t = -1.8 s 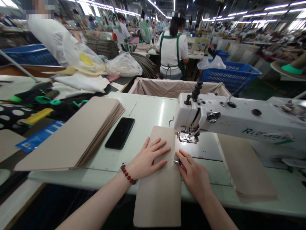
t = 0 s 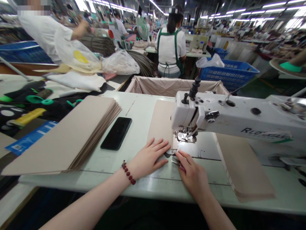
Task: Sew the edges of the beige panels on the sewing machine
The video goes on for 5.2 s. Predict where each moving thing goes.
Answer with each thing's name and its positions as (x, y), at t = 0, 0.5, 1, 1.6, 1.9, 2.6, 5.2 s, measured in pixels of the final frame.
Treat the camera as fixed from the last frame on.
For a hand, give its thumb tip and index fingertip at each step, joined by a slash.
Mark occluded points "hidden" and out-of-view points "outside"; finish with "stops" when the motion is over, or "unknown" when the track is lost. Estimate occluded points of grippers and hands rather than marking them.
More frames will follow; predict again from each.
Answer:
beige panel: (162, 123) (162, 116) (162, 115) (162, 116) (162, 115) (138, 181) (78, 131)
beige panel: (244, 164) (244, 164) (244, 164) (244, 164) (244, 164) (244, 164) (218, 182)
thread snips: (179, 165) (179, 164) (179, 164) (179, 164) (180, 164) (212, 195) outside
left hand: (168, 162)/(173, 146) (170, 150)/(172, 136) (171, 151)/(174, 136) (169, 150)/(174, 137) (169, 150)/(171, 134) (145, 178)/(157, 165) (84, 115)/(80, 108)
right hand: (183, 166)/(176, 154) (182, 165)/(176, 154) (182, 166)/(176, 154) (181, 165)/(176, 155) (181, 165)/(176, 155) (206, 195)/(205, 198) outside

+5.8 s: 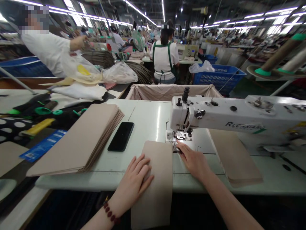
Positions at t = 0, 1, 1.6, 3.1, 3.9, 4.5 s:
beige panel: (154, 182) (162, 176) (162, 174) (162, 137) (161, 122) (161, 118)
left hand: (152, 177)/(154, 169) (165, 154)/(168, 144) (164, 153)/(168, 144) (165, 153)/(169, 146) (169, 153)/(171, 140) (170, 146)/(171, 134)
right hand: (182, 158)/(176, 150) (182, 151)/(175, 142) stops

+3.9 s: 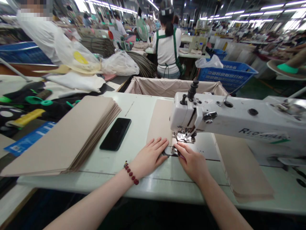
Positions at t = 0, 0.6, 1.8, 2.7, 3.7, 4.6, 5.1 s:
beige panel: (161, 121) (161, 116) (161, 117) (146, 183) (151, 183) (150, 204) (72, 133)
thread snips: (178, 153) (179, 152) (180, 154) (219, 215) (206, 208) (199, 206) (203, 177)
left hand: (167, 157)/(170, 142) (169, 149)/(171, 135) (168, 149)/(170, 134) (141, 178)/(155, 168) (153, 178)/(162, 170) (149, 184)/(145, 183) (64, 119)/(61, 119)
right hand: (181, 155)/(175, 145) (181, 155)/(176, 146) (181, 154)/(176, 146) (215, 216)/(212, 217) (205, 216)/(205, 217) (200, 208)/(194, 187) (201, 180)/(201, 173)

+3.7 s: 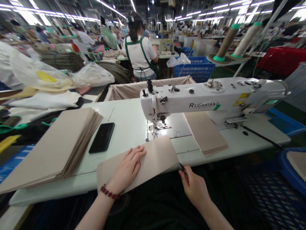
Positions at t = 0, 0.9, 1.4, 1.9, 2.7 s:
beige panel: (138, 165) (139, 178) (51, 145) (59, 143) (48, 146)
thread snips: (183, 169) (178, 169) (176, 148) hidden hidden
left hand: (139, 160)/(146, 154) (136, 165)/(133, 165) (47, 132)/(42, 135) (53, 132)/(40, 136) (74, 127)/(65, 112)
right hand: (182, 173)/(184, 175) (179, 170)/(173, 158) (174, 150)/(175, 146) (167, 132)/(164, 132) (157, 126)/(158, 127)

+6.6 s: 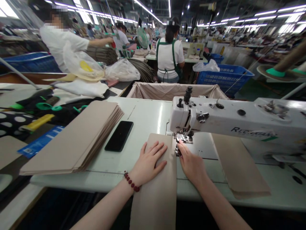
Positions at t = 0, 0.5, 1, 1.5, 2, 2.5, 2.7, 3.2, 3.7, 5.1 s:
beige panel: (156, 179) (157, 178) (157, 178) (158, 174) (159, 160) (160, 146) (160, 140) (161, 131) (160, 123) (162, 118)
left hand: (165, 162)/(169, 147) (165, 161)/(169, 148) (165, 161)/(169, 148) (163, 158)/(168, 147) (162, 158)/(167, 148) (162, 158)/(167, 150) (162, 158)/(167, 150) (164, 160)/(169, 150) (168, 155)/(170, 142) (169, 149)/(170, 137)

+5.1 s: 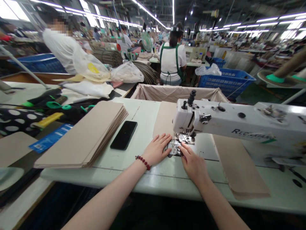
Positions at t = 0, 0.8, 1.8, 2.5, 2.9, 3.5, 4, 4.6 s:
beige panel: (165, 119) (145, 174) (159, 178) (159, 176) (160, 177) (162, 178) stops
left hand: (172, 149)/(173, 137) (154, 156)/(154, 145) (190, 204)/(197, 185) (201, 199)/(201, 199) (199, 197)/(199, 199) (200, 199)/(207, 196) (202, 197)/(202, 198) (198, 196)/(201, 195)
right hand: (185, 156)/(180, 146) (186, 158)/(181, 150) (206, 207)/(199, 198) (211, 211)/(211, 213) (212, 210)/(212, 217) (208, 208)/(209, 214) (213, 210)/(214, 217) (210, 208)/(211, 212)

